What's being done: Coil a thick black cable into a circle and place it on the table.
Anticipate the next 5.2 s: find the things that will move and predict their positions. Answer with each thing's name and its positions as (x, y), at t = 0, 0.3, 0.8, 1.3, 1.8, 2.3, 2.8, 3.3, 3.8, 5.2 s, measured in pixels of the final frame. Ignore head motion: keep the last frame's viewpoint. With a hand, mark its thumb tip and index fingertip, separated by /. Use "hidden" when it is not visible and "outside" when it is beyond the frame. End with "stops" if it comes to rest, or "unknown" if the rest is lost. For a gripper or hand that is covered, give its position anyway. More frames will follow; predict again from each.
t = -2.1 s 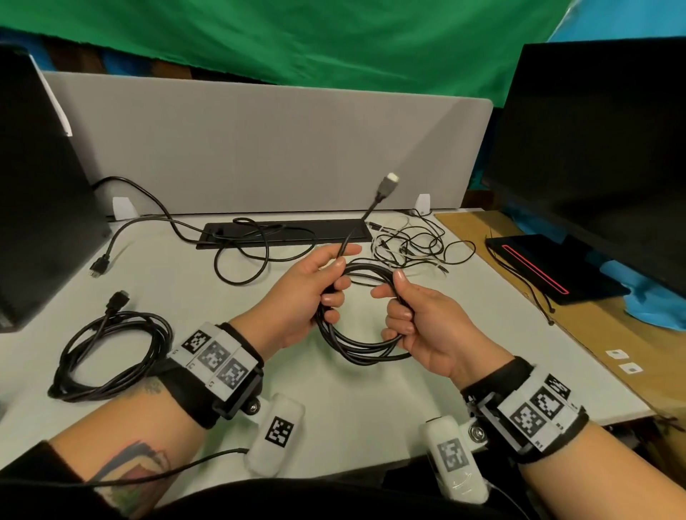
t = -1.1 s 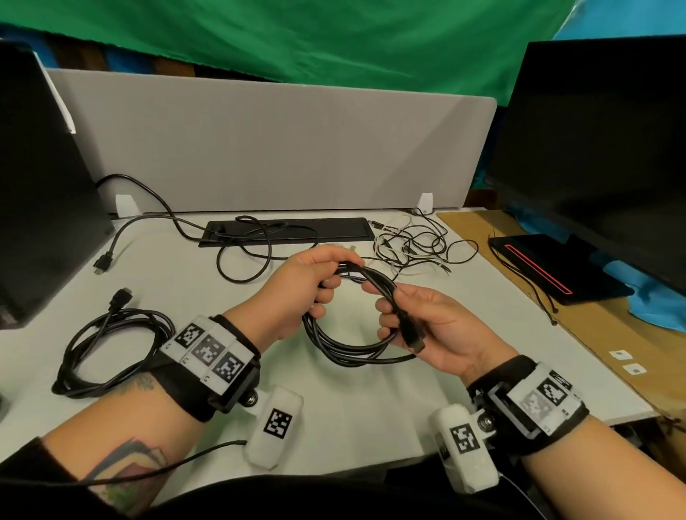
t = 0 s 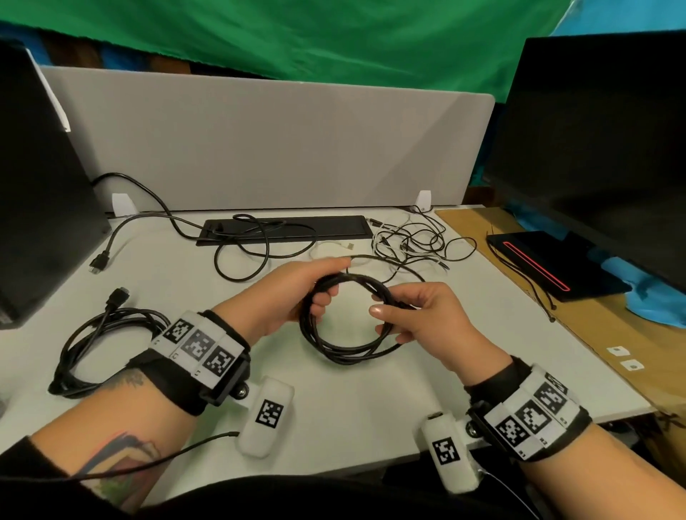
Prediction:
thick black cable: (347, 318) (343, 305) (345, 298) (349, 298) (347, 327) (360, 334) (358, 335) (393, 296) (387, 300) (381, 302)
left hand: (351, 259)/(337, 289) (343, 253)/(347, 275) (336, 249)/(341, 271) (346, 252)/(339, 272) (365, 276)/(350, 301) (357, 252)/(350, 295) (367, 301)/(370, 301) (361, 273)/(368, 281) (306, 211)/(330, 222) (338, 248)/(381, 243)
right hand: (371, 308)/(372, 297) (388, 276)/(402, 268) (412, 264)/(401, 264) (409, 263)/(403, 260) (387, 279)/(380, 291) (385, 288)/(375, 277) (371, 294)/(360, 295) (415, 263)/(410, 276) (408, 270)/(405, 285) (404, 257)/(396, 276)

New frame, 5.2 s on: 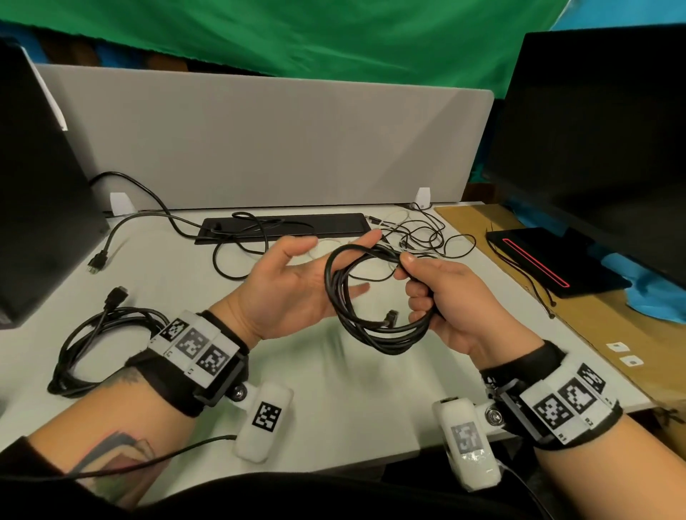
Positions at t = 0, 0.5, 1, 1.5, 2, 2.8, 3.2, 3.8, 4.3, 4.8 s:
thick black cable: (379, 299) (379, 303) (382, 296) (372, 300) (378, 305) (379, 315) (398, 279) (396, 284) (395, 284) (388, 292)
left hand: (336, 245)/(379, 240) (368, 294)/(367, 259) (346, 323)/(370, 249) (352, 294)/(359, 267) (350, 263)/(355, 280) (348, 284)/(343, 297) (334, 263)/(350, 271) (334, 254)/(350, 249) (341, 251)/(352, 256) (344, 253)/(360, 257)
right hand: (402, 254)/(395, 273) (397, 258)/(391, 278) (403, 255)/(395, 274) (404, 252)/(387, 276) (407, 255)/(384, 271) (387, 268)/(385, 283) (424, 235)/(418, 239) (407, 255)/(412, 264) (408, 252)/(408, 243) (411, 255)/(403, 244)

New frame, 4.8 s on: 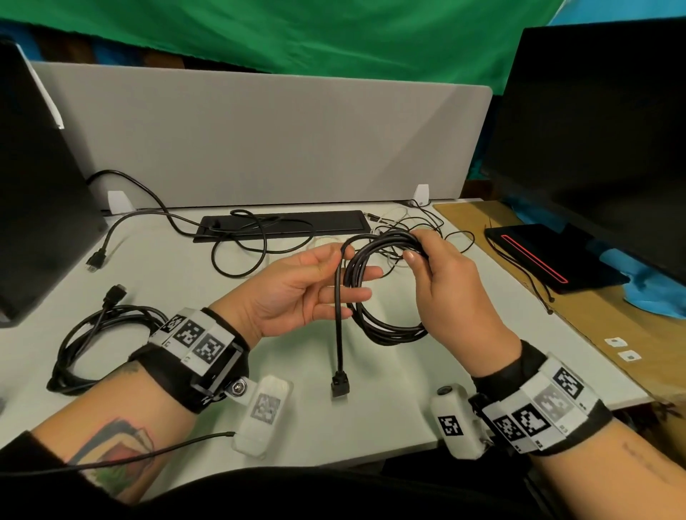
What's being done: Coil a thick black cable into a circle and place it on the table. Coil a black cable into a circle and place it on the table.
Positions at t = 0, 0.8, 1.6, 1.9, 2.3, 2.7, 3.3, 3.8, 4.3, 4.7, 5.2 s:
thick black cable: (386, 288) (369, 287) (358, 290) (359, 297) (273, 239) (202, 234) (126, 267) (112, 347) (113, 349) (89, 343) (81, 350)
black cable: (241, 239) (241, 239) (241, 239) (241, 239) (241, 239) (241, 239) (241, 239) (241, 239) (241, 239) (216, 258) (250, 289)
left hand: (342, 249)/(358, 254) (347, 273)/(348, 270) (350, 264)/(347, 266) (351, 263)/(355, 266) (243, 226)/(253, 240) (215, 234)/(206, 242) (140, 273)/(128, 275) (85, 383)/(52, 365) (146, 356)/(129, 300) (155, 326)/(103, 304) (232, 267)/(218, 289)
right hand: (409, 251)/(401, 240) (401, 277)/(382, 280) (362, 299)/(362, 310) (372, 289)/(368, 292) (320, 304)/(314, 285) (272, 277)/(285, 245) (166, 260)/(191, 249) (128, 311)/(139, 289) (161, 257)/(177, 246) (237, 243)/(254, 226) (273, 309)/(282, 304)

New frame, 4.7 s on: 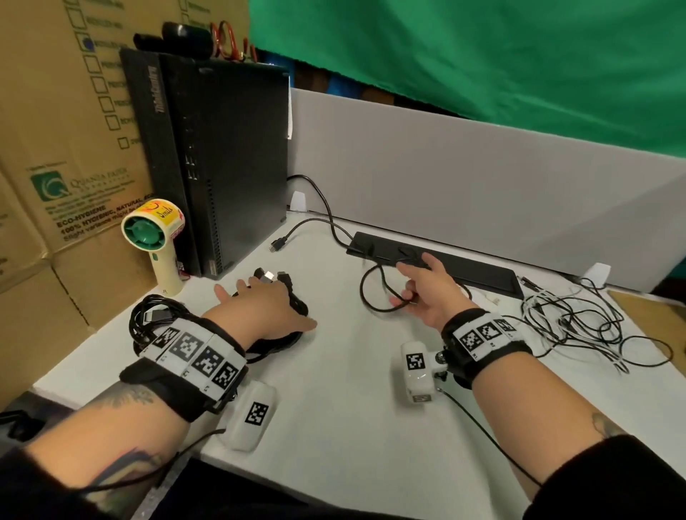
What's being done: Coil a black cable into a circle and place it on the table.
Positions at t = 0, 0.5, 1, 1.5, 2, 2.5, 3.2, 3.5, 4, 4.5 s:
black cable: (391, 285) (420, 328) (459, 342) (516, 356) (578, 396) (600, 418) (564, 417) (569, 400) (589, 380) (623, 425)
left hand: (315, 322)/(280, 286) (396, 296)/(369, 307) (424, 293)/(434, 303) (453, 254)/(456, 284) (566, 330)/(549, 339) (569, 347)/(614, 349) (526, 369)/(503, 360) (530, 346)/(500, 346) (520, 342)/(542, 343) (557, 430)/(570, 450)
right hand: (397, 271)/(415, 258) (414, 347)/(425, 346) (457, 317)/(460, 353) (598, 357)/(603, 333) (577, 401)/(550, 359) (684, 359)/(595, 327) (578, 379)/(565, 397) (594, 367)/(572, 389) (597, 369)/(590, 370) (611, 403)/(602, 385)

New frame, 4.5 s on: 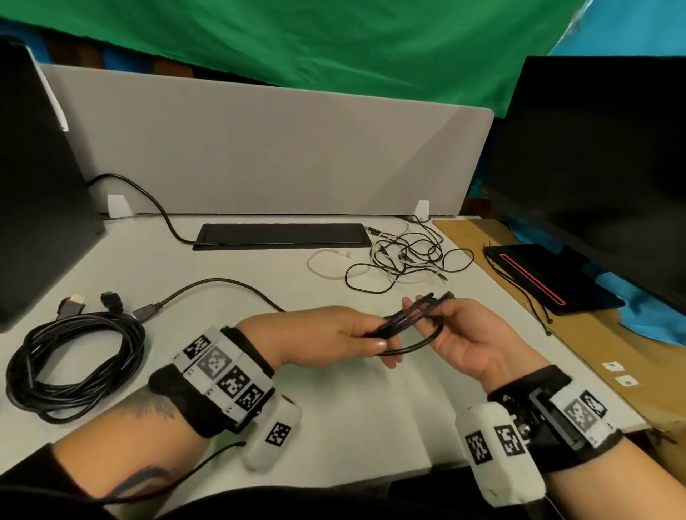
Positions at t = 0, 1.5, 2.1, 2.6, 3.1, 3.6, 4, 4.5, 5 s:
black cable: (407, 324) (380, 265) (382, 282) (381, 303) (379, 317) (368, 311) (345, 304) (360, 313) (367, 319)
left hand: (385, 346)/(398, 358) (336, 232)/(353, 254) (340, 240)/(342, 260) (349, 257)/(345, 278) (336, 240)/(347, 285) (366, 302)/(351, 280) (357, 291)/(329, 275) (365, 292)/(345, 281) (376, 260)/(348, 283)
right hand: (423, 309)/(414, 297) (413, 277)/(407, 295) (404, 284)/(401, 292) (409, 280)/(428, 246) (403, 276)/(394, 311) (378, 325)/(416, 341) (359, 339)/(350, 326) (376, 324)/(395, 281) (383, 315)/(382, 301)

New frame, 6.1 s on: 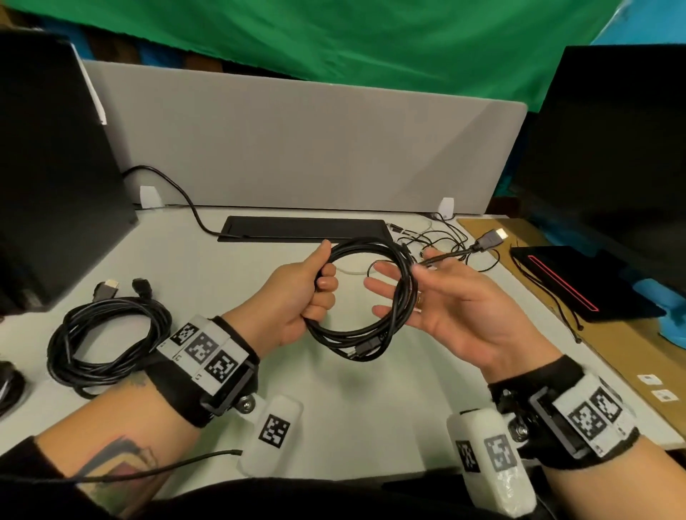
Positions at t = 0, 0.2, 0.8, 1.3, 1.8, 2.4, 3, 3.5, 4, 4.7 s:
black cable: (361, 298) (358, 292) (333, 302) (337, 327) (349, 331) (351, 337) (356, 336) (349, 323) (336, 324) (325, 334)
left hand: (328, 239)/(325, 269) (319, 238)/(316, 267) (308, 239)/(307, 269) (318, 265)/(318, 289) (326, 269)/(318, 283) (325, 299)/(319, 293) (322, 273)/(349, 289) (320, 258)/(336, 285) (318, 265)/(335, 268) (328, 258)/(326, 298)
right hand: (409, 275)/(418, 256) (400, 274)/(428, 249) (392, 246)/(360, 233) (358, 271)/(335, 258) (366, 283)/(346, 274) (369, 281)/(354, 279) (378, 271)/(372, 299) (378, 262)/(379, 287) (360, 278)/(342, 282) (361, 253)/(353, 273)

